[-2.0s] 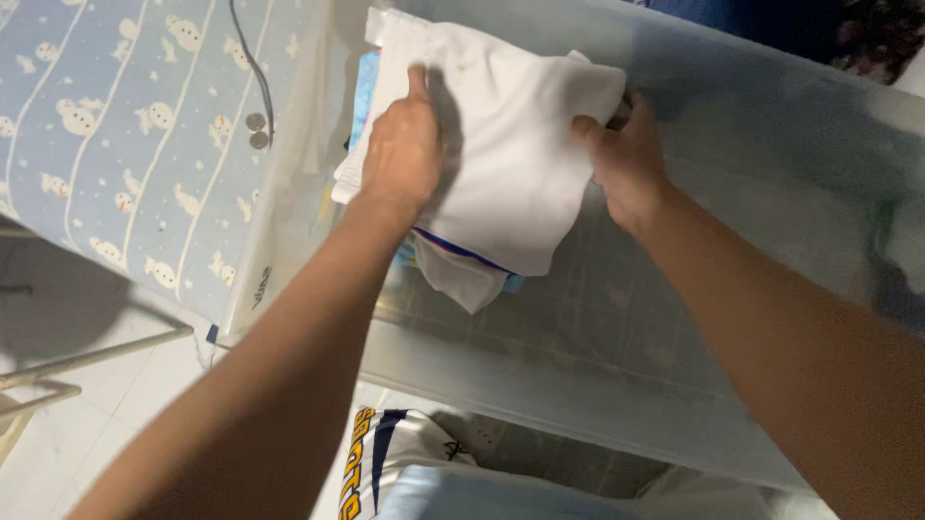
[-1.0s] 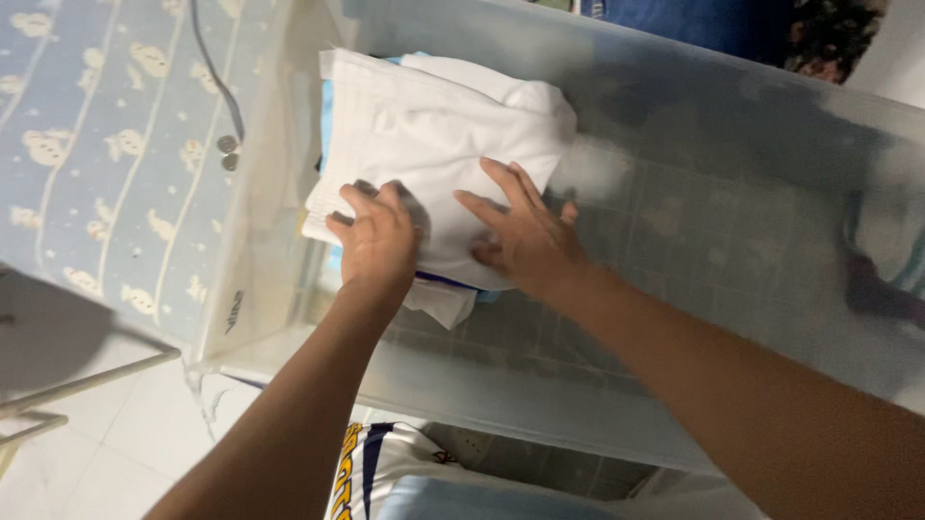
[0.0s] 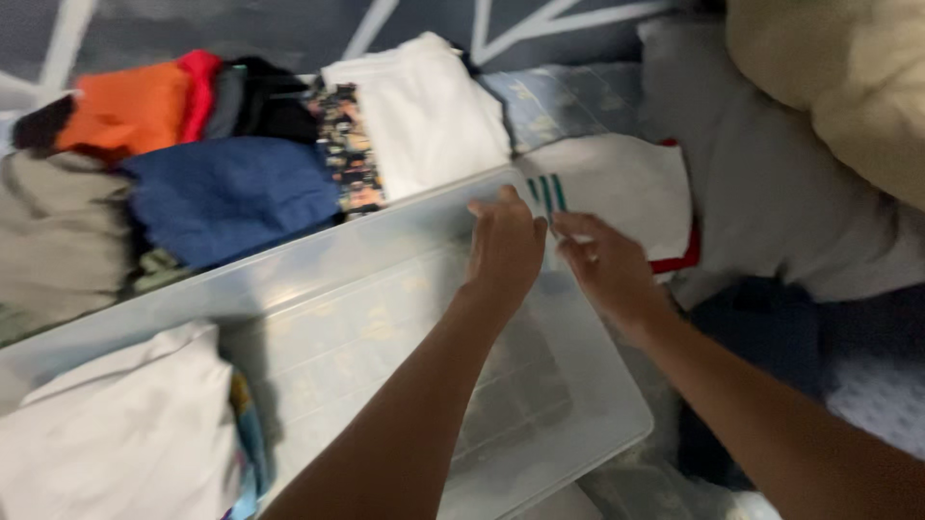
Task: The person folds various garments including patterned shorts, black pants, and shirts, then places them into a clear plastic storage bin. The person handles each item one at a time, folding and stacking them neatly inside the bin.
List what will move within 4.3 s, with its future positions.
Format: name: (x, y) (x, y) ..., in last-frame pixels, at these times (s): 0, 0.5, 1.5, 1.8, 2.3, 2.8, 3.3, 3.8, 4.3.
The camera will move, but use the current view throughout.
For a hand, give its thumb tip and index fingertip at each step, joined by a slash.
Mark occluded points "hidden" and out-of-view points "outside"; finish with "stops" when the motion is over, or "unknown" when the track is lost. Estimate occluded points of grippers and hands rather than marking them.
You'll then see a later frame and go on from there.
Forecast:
white garment with teal stripes: (614, 195) (614, 195) (626, 188) (627, 187) (627, 173) (660, 131) (510, 136) (164, 369) outside
left hand: (543, 219)/(515, 206) (610, 206)/(606, 221) (591, 246)/(591, 248) (614, 229)/(609, 243) (586, 192)/(580, 201) (589, 126)/(584, 135) (412, 170)/(405, 177) (20, 501)/(32, 499) outside
right hand: (559, 241)/(557, 219) (692, 215)/(691, 208) (661, 219)/(666, 231) (687, 195)/(689, 192) (693, 190)/(687, 202) (725, 103)/(722, 98) (622, 67)/(608, 54) (136, 284)/(183, 242) outside

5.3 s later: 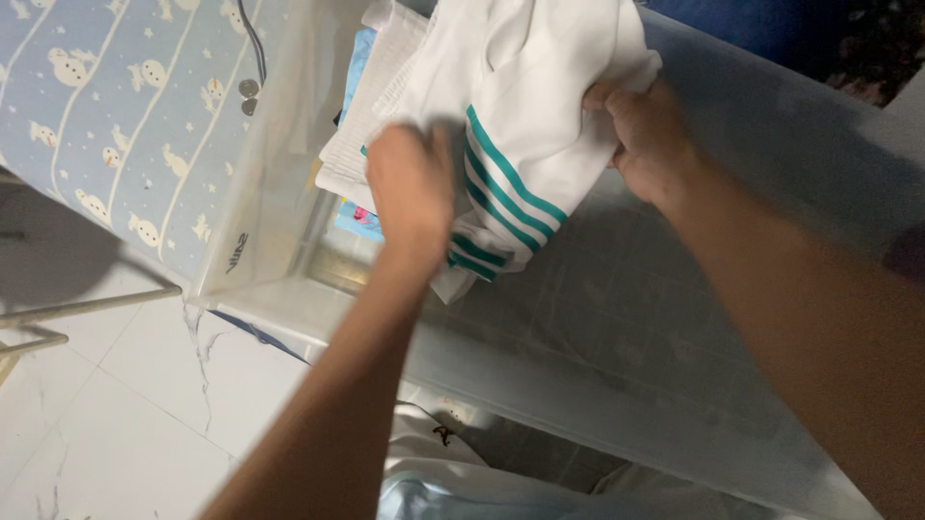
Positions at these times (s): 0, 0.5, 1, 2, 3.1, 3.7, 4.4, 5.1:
white garment with teal stripes: (513, 123) (506, 126) (466, 125) (493, 143) (480, 128) (474, 130) (465, 142) (475, 134)
left hand: (441, 129)/(420, 152) (503, 159)/(488, 132) (429, 146)/(424, 146) (535, 118)/(536, 112) (436, 25)/(421, 16) (438, 119)/(404, 88) (442, 134)/(428, 124) (370, 117)/(365, 120)
right hand: (584, 97)/(588, 64) (578, 102)/(594, 74) (540, 59)/(550, 20) (598, 103)/(596, 53) (552, 58)/(555, 58) (519, 151)/(525, 144) (510, 145)/(562, 74) (462, 74)/outside

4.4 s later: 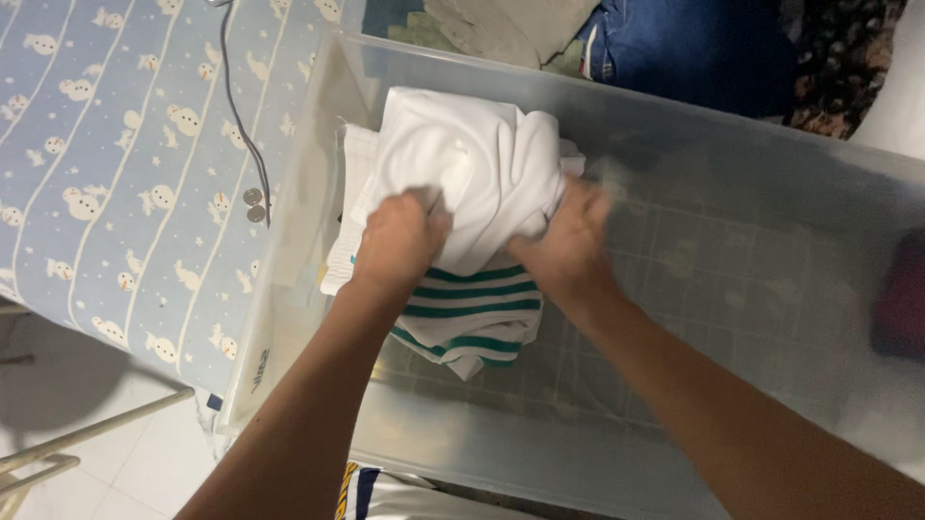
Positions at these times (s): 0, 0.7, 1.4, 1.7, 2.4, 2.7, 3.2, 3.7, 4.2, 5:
red corduroy shorts: (902, 296) (902, 296) (902, 296) (902, 296) (902, 296) (902, 296) (902, 296) outside outside outside
left hand: (439, 221)/(423, 210) (366, 215)/(362, 215) (414, 184)/(391, 159) (397, 195)/(376, 162) outside outside outside outside outside outside
right hand: (507, 228)/(551, 157) (452, 168)/(420, 72) (490, 185)/(471, 128) (611, 172)/(606, 132) outside outside outside outside outside outside

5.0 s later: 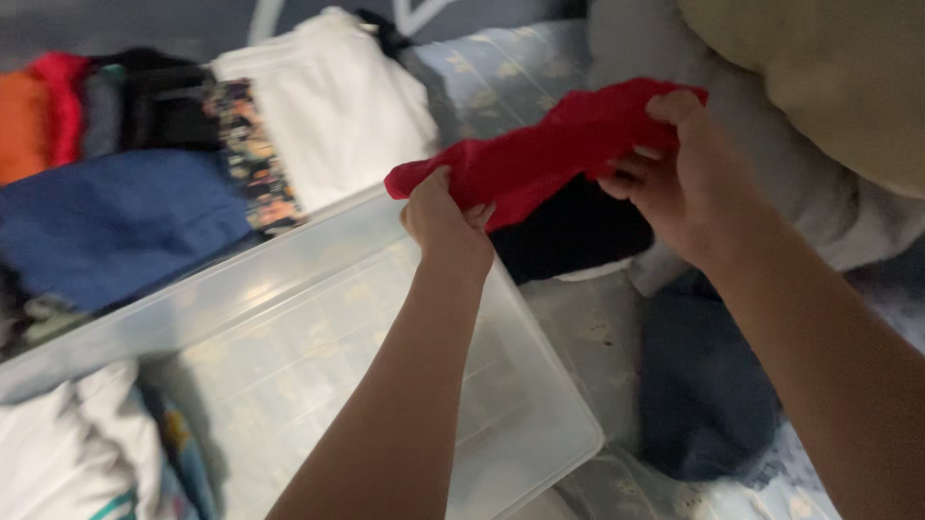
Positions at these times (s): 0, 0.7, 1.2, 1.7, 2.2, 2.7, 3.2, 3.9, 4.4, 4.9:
red corduroy shorts: (542, 152) (137, 374) outside (60, 483) (44, 507) outside (62, 479) (65, 509) (63, 487) outside
left hand: (443, 170)/(441, 175) outside outside outside outside outside outside outside outside outside
right hand: (654, 107)/(639, 104) (28, 395)/(17, 354) outside (4, 497)/(10, 475) outside outside outside/(31, 481) (19, 491)/(52, 459) (9, 500)/(37, 461) outside

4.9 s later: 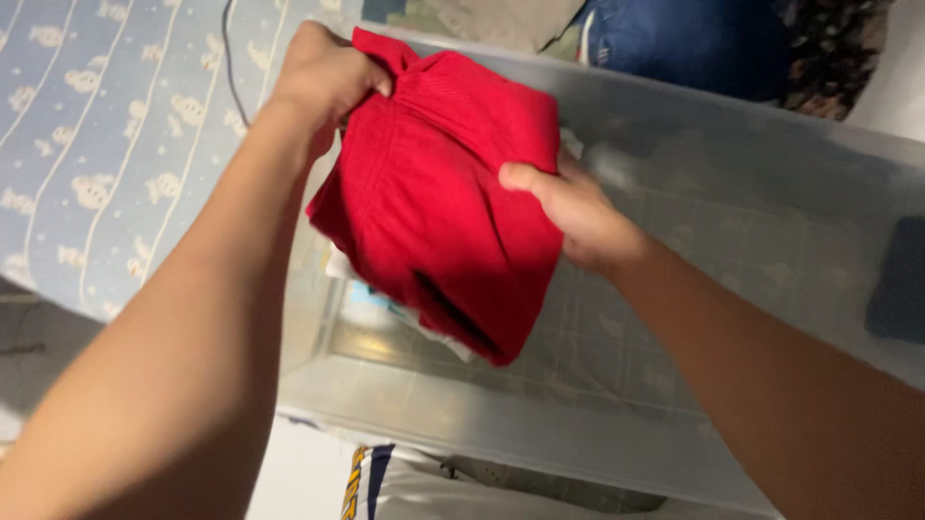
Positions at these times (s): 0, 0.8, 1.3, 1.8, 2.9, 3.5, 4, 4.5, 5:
red corduroy shorts: (445, 195) (463, 189) (452, 199) (448, 213) (425, 204) stops
left hand: (385, 89)/(377, 81) (367, 150)/(357, 144) (432, 96)/(429, 69) (415, 114)/(393, 91) (407, 180)/(388, 142) (400, 174)/(381, 134) (460, 197)/(448, 207) outside outside
right hand: (513, 174)/(508, 146) (494, 102)/(501, 83) (477, 174)/(472, 103) (498, 196)/(497, 134) (467, 253)/(460, 161) (471, 249)/(469, 158) (758, 325)/(751, 276) outside outside

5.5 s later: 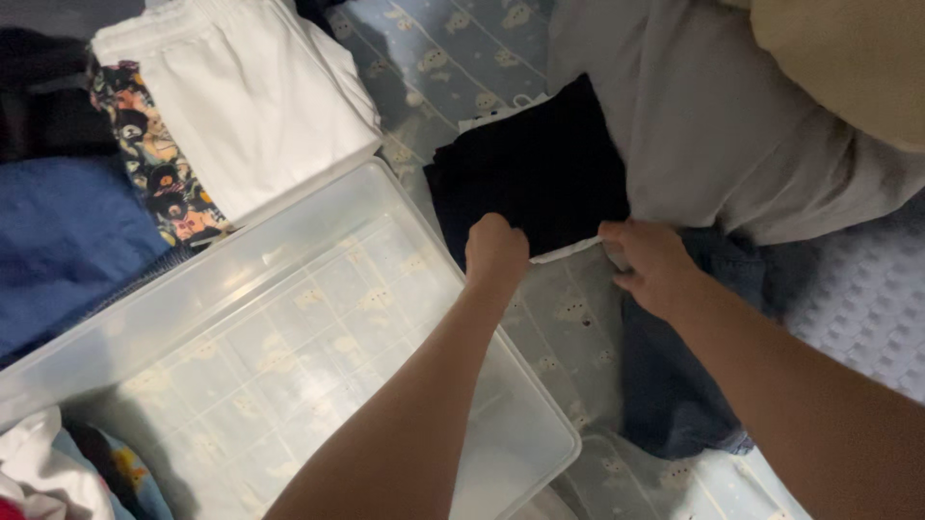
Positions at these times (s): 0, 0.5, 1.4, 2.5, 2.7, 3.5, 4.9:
dark navy folded shorts: (532, 173) (533, 180) (557, 137) (385, 287) (370, 341) (328, 381) (351, 349)
left hand: (514, 234)/(510, 242) (516, 250)/(513, 257) (524, 224)/(531, 237) outside outside outside (226, 439)/(211, 435)
right hand: (603, 265)/(603, 220) (580, 211)/(592, 215) (581, 96)/(577, 90) outside outside outside (266, 437)/(275, 362)

